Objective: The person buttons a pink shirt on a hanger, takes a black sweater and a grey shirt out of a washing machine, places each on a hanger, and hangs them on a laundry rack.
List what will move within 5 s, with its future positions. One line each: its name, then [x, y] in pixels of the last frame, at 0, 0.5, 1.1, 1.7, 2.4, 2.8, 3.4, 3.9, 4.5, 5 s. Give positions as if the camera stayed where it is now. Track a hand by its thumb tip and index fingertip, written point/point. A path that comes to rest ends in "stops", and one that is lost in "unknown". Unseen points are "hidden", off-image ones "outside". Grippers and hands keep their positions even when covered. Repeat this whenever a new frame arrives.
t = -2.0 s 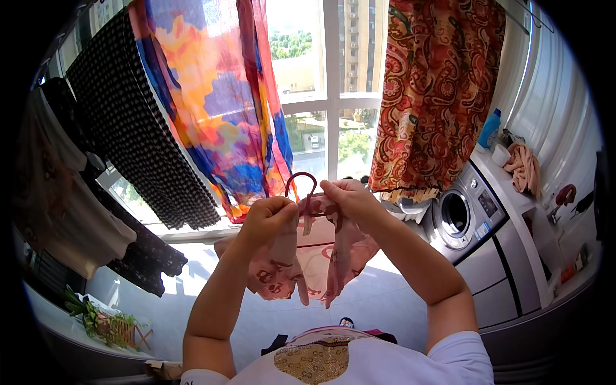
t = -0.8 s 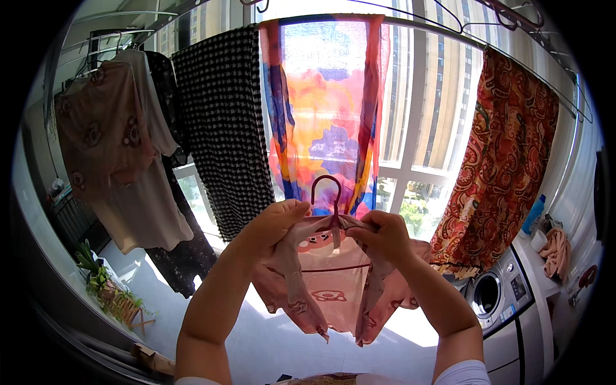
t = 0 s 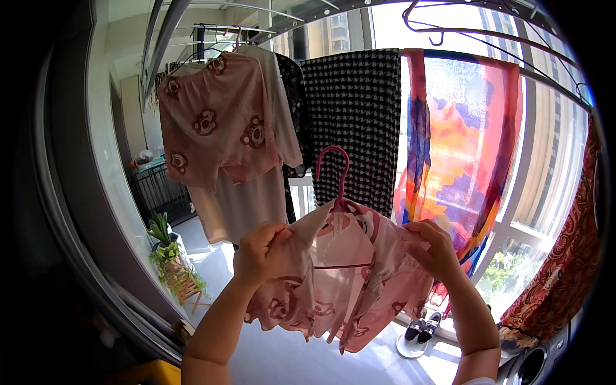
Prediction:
pink bear-print shirt: [337, 277] [272, 196] [259, 117] [288, 113] [270, 116] [276, 116] [268, 124] stops
dark red plastic hanger: [341, 212] [266, 105] [243, 29] [271, 3] [249, 29] stops
left hand: [288, 232]/[286, 229] [234, 123]/[234, 123] [206, 68]/[196, 62] [234, 58]/[221, 46] [242, 56]/[237, 68] [219, 3]/[228, 10] [239, 53]/[241, 48] [248, 79]/[248, 76] [260, 106]/[261, 107] [262, 112]/[263, 115]
right hand: [409, 236]/[409, 228] [368, 140]/[378, 152] [316, 8]/[344, 19] outside [291, 33]/[314, 27] outside [259, 57]/[263, 26] [269, 76]/[289, 66] [295, 111]/[304, 103] [300, 121]/[308, 118]

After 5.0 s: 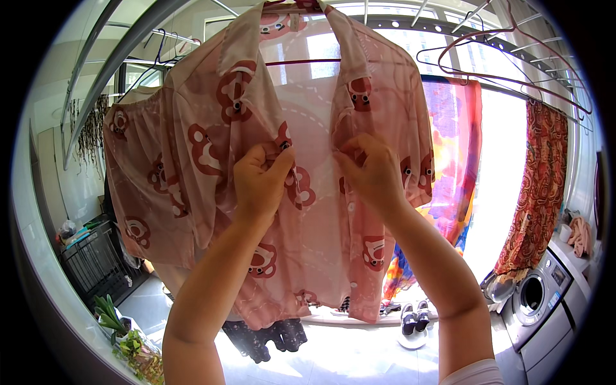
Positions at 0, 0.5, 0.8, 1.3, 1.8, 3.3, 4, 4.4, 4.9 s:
pink bear-print shirt: [303, 168] [309, 174] [308, 173] [309, 175] [302, 177] [303, 177] [295, 183] [275, 179] [242, 181]
dark red plastic hanger: [298, 31] [298, 31] [298, 31] [298, 31] [298, 31] [298, 31] [298, 31] [298, 31] [252, 54]
left hand: [290, 149]/[289, 153] [304, 149]/[302, 148] [309, 151]/[306, 151] [305, 147]/[303, 149] [291, 153]/[289, 151] [298, 139]/[300, 136] [287, 134]/[289, 148] [133, 152]/[142, 153] [117, 121]/[112, 130]
right hand: [343, 157]/[349, 152] [330, 161]/[339, 160] [332, 149]/[338, 145] [305, 112]/[304, 103] [333, 151]/[332, 141] [313, 132]/[308, 128] [307, 133]/[310, 129] [244, 80]/[256, 51] [223, 6]/[244, 8]

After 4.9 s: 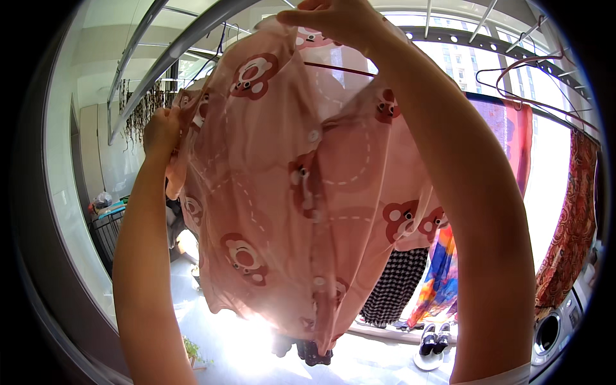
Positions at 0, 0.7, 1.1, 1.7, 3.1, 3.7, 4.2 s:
pink bear-print shirt: [308, 183] [370, 170] [368, 171] [376, 193] [359, 180] [365, 183] [363, 185]
dark red plastic hanger: [332, 60] [375, 43] [359, 46] [364, 66] stops
left hand: [181, 106]/[174, 113] [269, 54]/[273, 56] [256, 65]/[250, 70] [302, 196]/[293, 186] [354, 196]/[352, 193] [361, 198]/[362, 196] [360, 199]/[356, 205]
right hand: [307, 7]/[326, 12] [434, 21]/[440, 29] [444, 48]/[454, 62] [459, 205]/[464, 195] [367, 194]/[369, 190] [377, 200]/[375, 205] [374, 203]/[371, 204]

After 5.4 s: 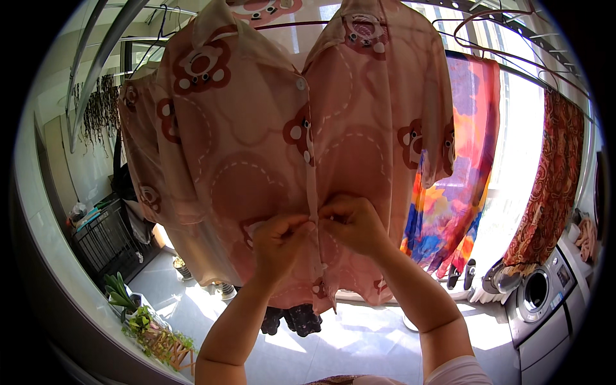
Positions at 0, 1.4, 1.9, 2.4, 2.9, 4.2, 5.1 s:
pink bear-print shirt: [303, 149] [296, 164] [410, 197] [420, 184] stops
left hand: [308, 225]/[306, 220] [256, 277]/[247, 271] [304, 295]/[308, 288] [486, 316]/[486, 319] [531, 280]/[529, 282] [525, 299]/[523, 299] [518, 296]/[519, 295]
right hand: [322, 223]/[319, 217] [369, 263]/[371, 255] [367, 314]/[367, 306] [492, 325]/[492, 319] [535, 286]/[534, 282] [532, 299]/[535, 299] [532, 297]/[528, 295]

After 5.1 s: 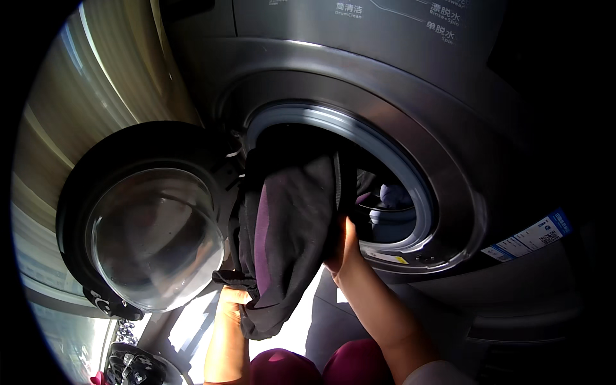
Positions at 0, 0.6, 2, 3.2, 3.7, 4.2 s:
black sweater: [289, 231] [279, 258] hidden hidden hidden hidden
left hand: [257, 281]/[265, 258] [266, 297]/[270, 276] unknown
right hand: [341, 207]/[314, 204] [296, 305]/[291, 259] unknown

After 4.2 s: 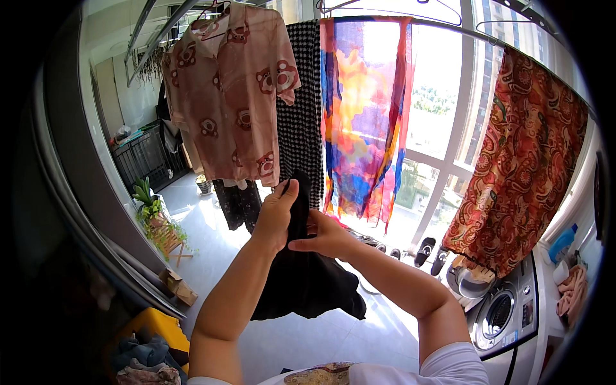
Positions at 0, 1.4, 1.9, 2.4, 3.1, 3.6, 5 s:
black sweater: [303, 269] [322, 232] [362, 91] [401, 90] [333, 256] [305, 257] [313, 271]
light pink hanger: [371, 5] [371, 5] outside outside [367, 192] [377, 283] [365, 289]
left hand: [290, 178]/[297, 179] [337, 201]/[317, 173] outside outside [352, 244]/[340, 223] [263, 206]/[283, 206] [314, 232]/[294, 248]
right hand: [295, 240]/[300, 215] [318, 178]/[318, 148] outside outside [397, 237]/[396, 240] [376, 280]/[373, 292] [356, 281]/[345, 280]

